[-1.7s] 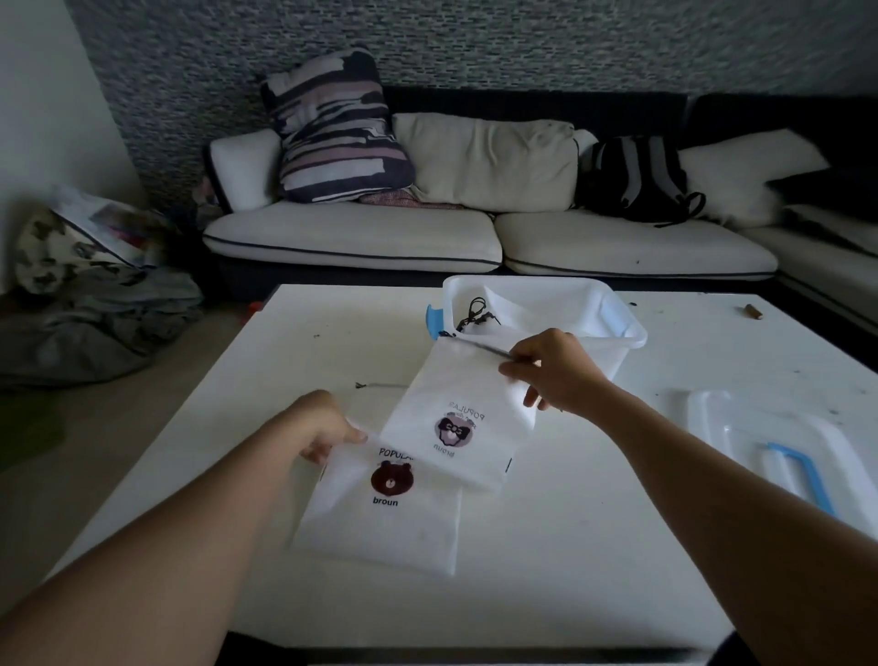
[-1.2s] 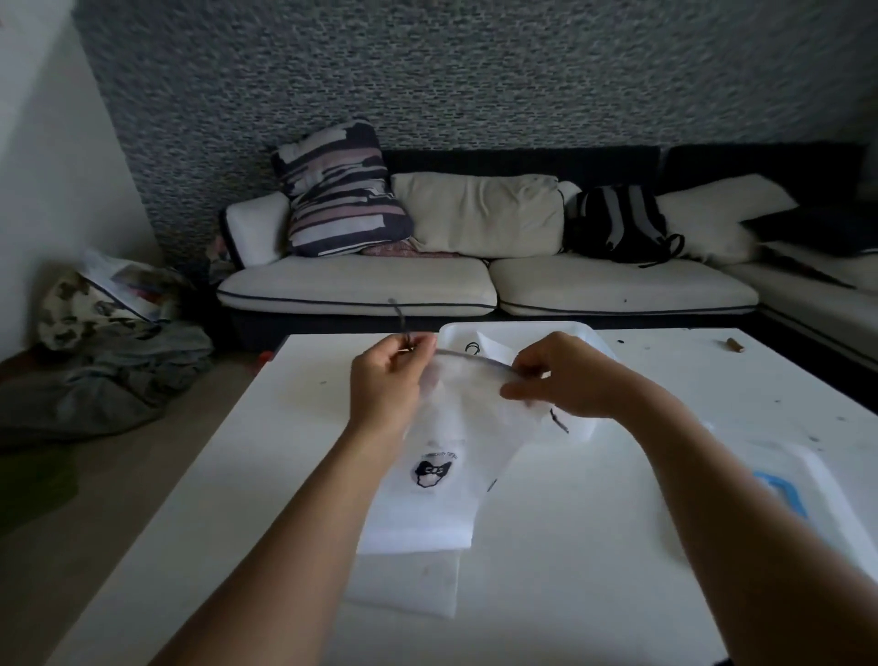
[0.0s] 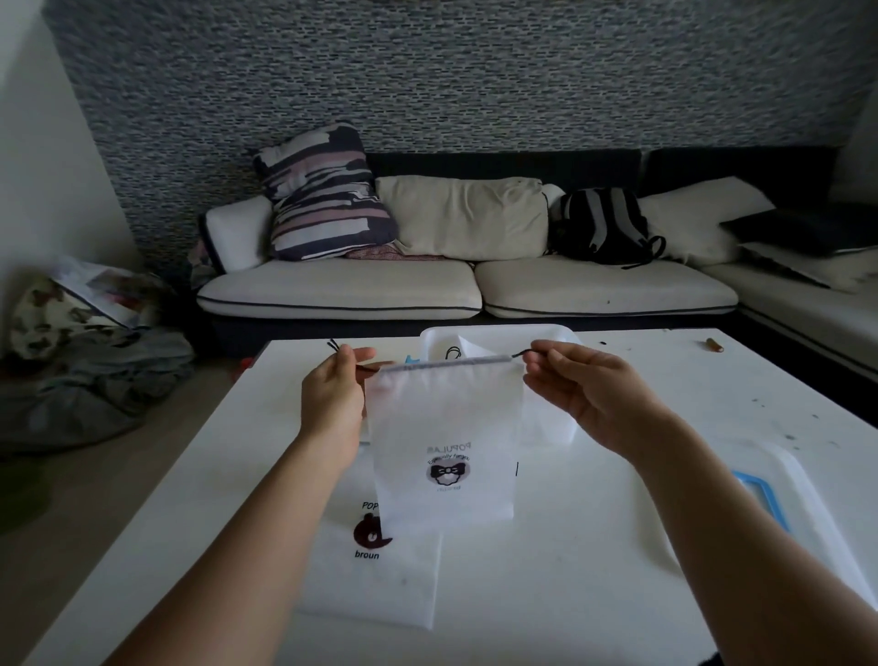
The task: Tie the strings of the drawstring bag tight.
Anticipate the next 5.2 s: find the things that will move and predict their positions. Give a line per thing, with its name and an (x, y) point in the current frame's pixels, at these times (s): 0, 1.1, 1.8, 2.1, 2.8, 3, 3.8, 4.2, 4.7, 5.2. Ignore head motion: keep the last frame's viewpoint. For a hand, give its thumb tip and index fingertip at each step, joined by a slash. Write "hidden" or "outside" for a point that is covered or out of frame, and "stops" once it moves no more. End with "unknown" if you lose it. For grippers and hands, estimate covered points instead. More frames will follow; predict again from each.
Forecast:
white drawstring bag with bear print: (446, 445) (450, 454) (473, 424) (469, 430) (485, 471) (481, 495) (484, 518) (484, 523) (477, 497) (483, 512)
left hand: (344, 348)/(377, 358) (336, 358)/(362, 352) (273, 344)/(287, 357) (264, 345)/(274, 359) (312, 338)/(324, 361) (397, 371)/(412, 369) (470, 407)/(483, 417) (485, 400)/(491, 423) (435, 373)/(468, 376) (432, 358)/(462, 373)
right hand: (551, 356)/(532, 350) (552, 340)/(545, 347) (619, 353)/(621, 350) (618, 358)/(617, 354) (594, 334)/(582, 343) (533, 353)/(527, 367) (473, 387)/(470, 397) (477, 396)/(473, 409) (487, 427)/(480, 431) (478, 374)/(465, 415)

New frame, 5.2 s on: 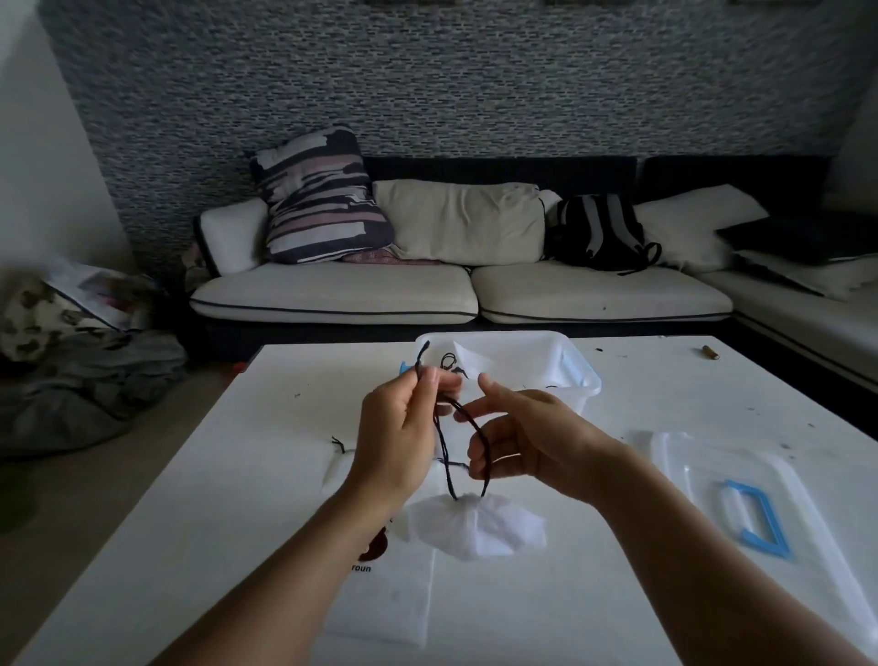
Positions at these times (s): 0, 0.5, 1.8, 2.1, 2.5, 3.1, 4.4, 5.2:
white drawstring bag with bear print: (477, 526) (484, 547) (483, 516) (469, 474) (445, 487) (468, 508) (474, 518) (460, 525)
left hand: (426, 367)/(457, 383) (442, 369)/(482, 386) (440, 475)/(422, 469) (446, 423)/(427, 439) (455, 395)/(465, 425) (461, 401)/(472, 433) (452, 399)/(483, 414) (462, 409)/(477, 405)
right hand: (473, 384)/(460, 425) (479, 382)/(465, 390) (472, 480)/(481, 472) (483, 434)/(486, 430) (481, 414)/(492, 436) (461, 406)/(450, 396) (476, 387)/(470, 386) (492, 372)/(495, 391)

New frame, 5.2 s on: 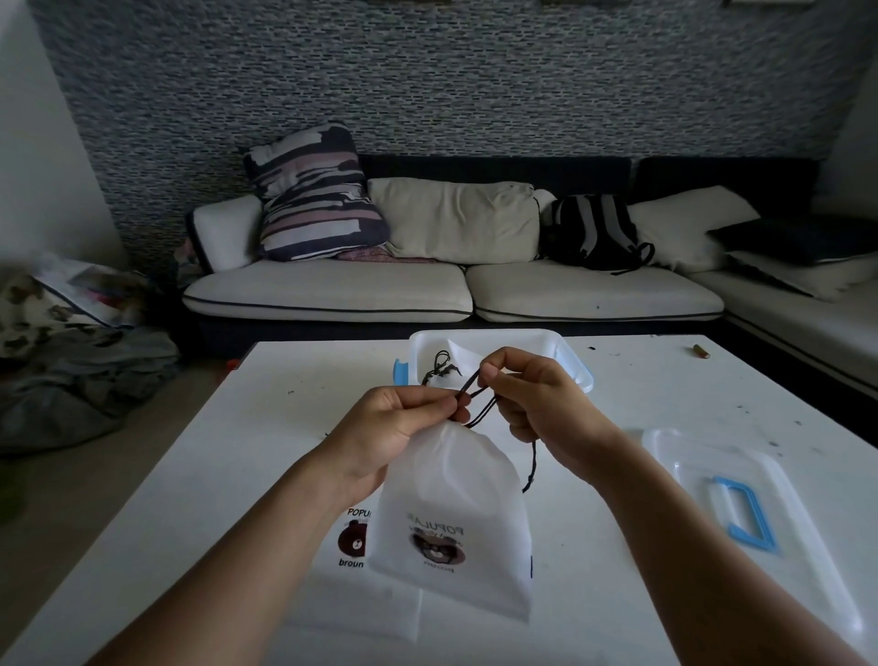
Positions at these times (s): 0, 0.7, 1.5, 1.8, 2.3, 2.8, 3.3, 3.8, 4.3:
white drawstring bag with bear print: (451, 519) (442, 497) (488, 536) (483, 484) (479, 498) (474, 498) (472, 484) (461, 483) (468, 470)
left hand: (455, 404)/(469, 401) (460, 410)/(468, 412) (471, 417)/(475, 430) (427, 385)/(434, 391) (449, 390)/(462, 397) (453, 398)/(458, 404) (455, 390)/(468, 389) (458, 402)/(468, 397) (452, 392)/(465, 390)
right hand: (484, 369)/(487, 387) (475, 389)/(472, 407) (461, 384)/(459, 392) (497, 371)/(505, 381) (463, 394)/(460, 399) (463, 406)/(457, 415) (465, 409)/(461, 410) (452, 428)/(473, 425) (456, 405)/(458, 383)

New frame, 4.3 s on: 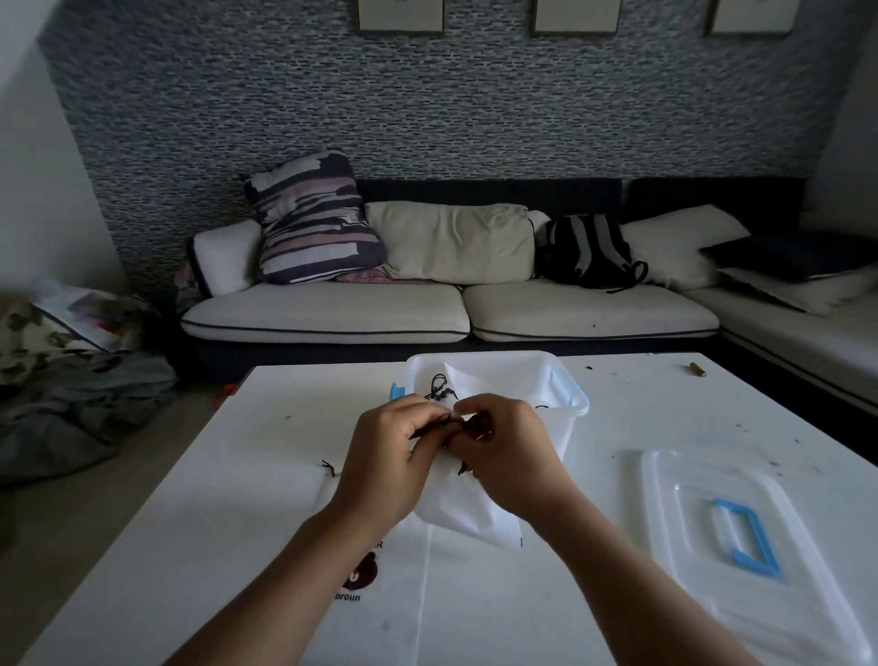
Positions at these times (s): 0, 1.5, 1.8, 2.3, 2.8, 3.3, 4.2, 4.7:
white drawstring bag with bear print: (464, 500) (472, 529) (469, 518) (514, 552) (463, 516) (480, 549) (432, 534) (435, 528)
right hand: (451, 433)/(453, 411) (460, 449)/(452, 447) (453, 452)/(462, 449) (480, 424)/(459, 433) (480, 432)/(450, 398) (467, 440)/(446, 420) (464, 424)/(462, 423) (464, 401)/(454, 437)

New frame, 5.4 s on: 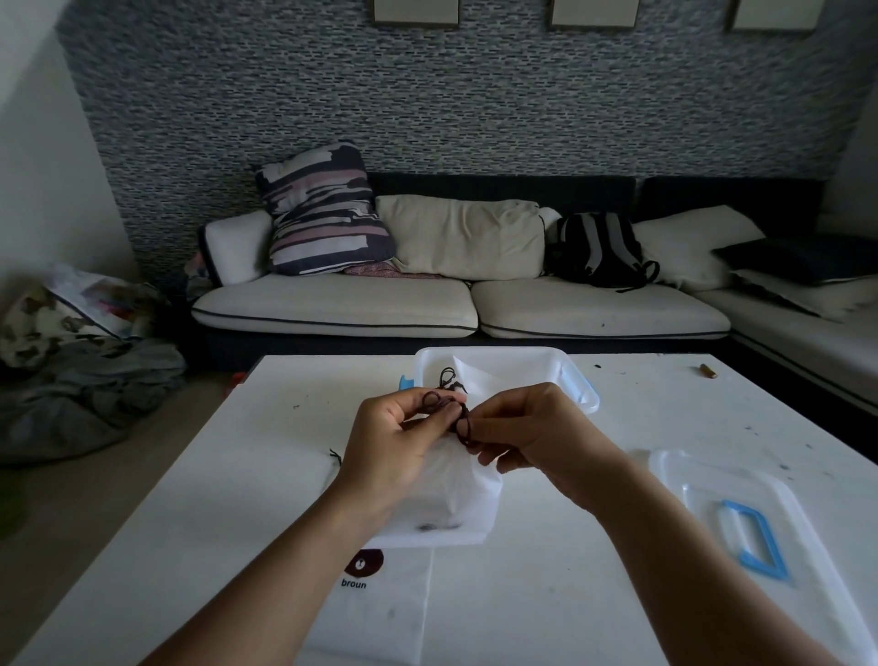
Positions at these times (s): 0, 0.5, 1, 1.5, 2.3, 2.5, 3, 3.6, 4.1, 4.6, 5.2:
white drawstring bag with bear print: (442, 497) (459, 489) (489, 531) (501, 545) (504, 528) (507, 531) (489, 510) (521, 559) (519, 518) (510, 512) (509, 474)
left hand: (453, 406)/(461, 398) (458, 411)/(469, 405) (462, 415)/(477, 411) (464, 418)/(479, 418) (472, 405)/(484, 404) (469, 405)/(482, 405) (472, 408)/(484, 405) (460, 402)/(469, 399) (455, 399)/(461, 394) stops
right hand: (463, 431)/(463, 436) (458, 434)/(462, 431) (464, 437)/(471, 444) (462, 437)/(470, 446) (478, 408)/(473, 429) (458, 439)/(469, 437) (472, 424)/(484, 417) (484, 414)/(480, 424) (500, 397)/(477, 399) (485, 421)/(471, 389) (498, 402)/(489, 379)

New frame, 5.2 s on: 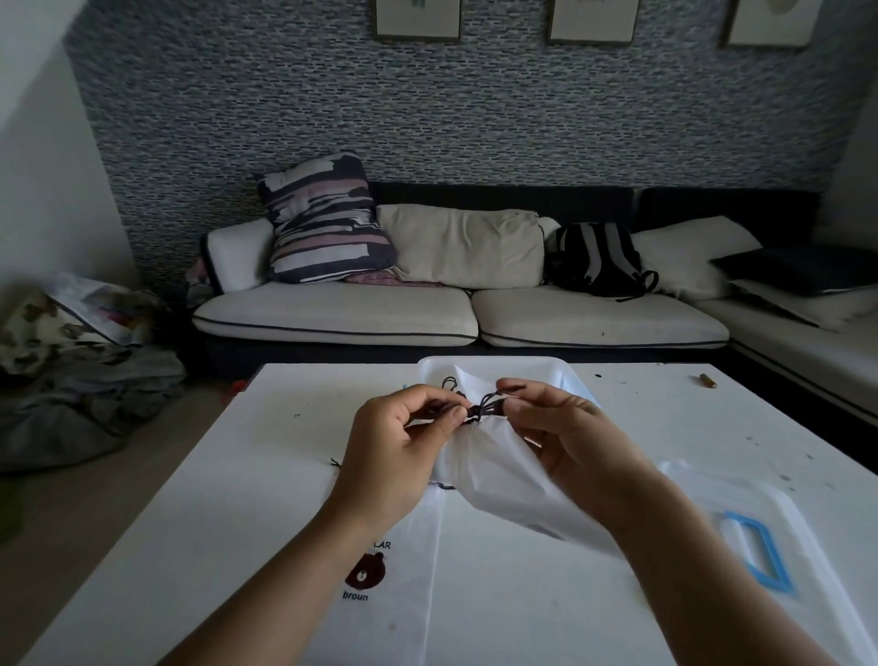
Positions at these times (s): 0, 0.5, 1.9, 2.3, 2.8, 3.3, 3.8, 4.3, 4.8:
white drawstring bag with bear print: (513, 486) (525, 506) (498, 522) (500, 529) (502, 531) (529, 549) (494, 543) (504, 503) (486, 500)
left hand: (455, 411)/(466, 409) (461, 412)/(471, 413) (465, 427)/(466, 407) (446, 415)/(464, 422) (459, 418)/(475, 431) (445, 418)/(456, 424) (468, 417)/(458, 420) (466, 429)/(473, 410) (451, 427)/(462, 440)
right hand: (502, 414)/(494, 390) (496, 410)/(466, 399) (468, 410)/(462, 433) (466, 417)/(462, 435) (468, 416)/(463, 433) (478, 409)/(477, 432) (473, 422)/(466, 442) (477, 418)/(472, 439) (472, 421)/(470, 432)

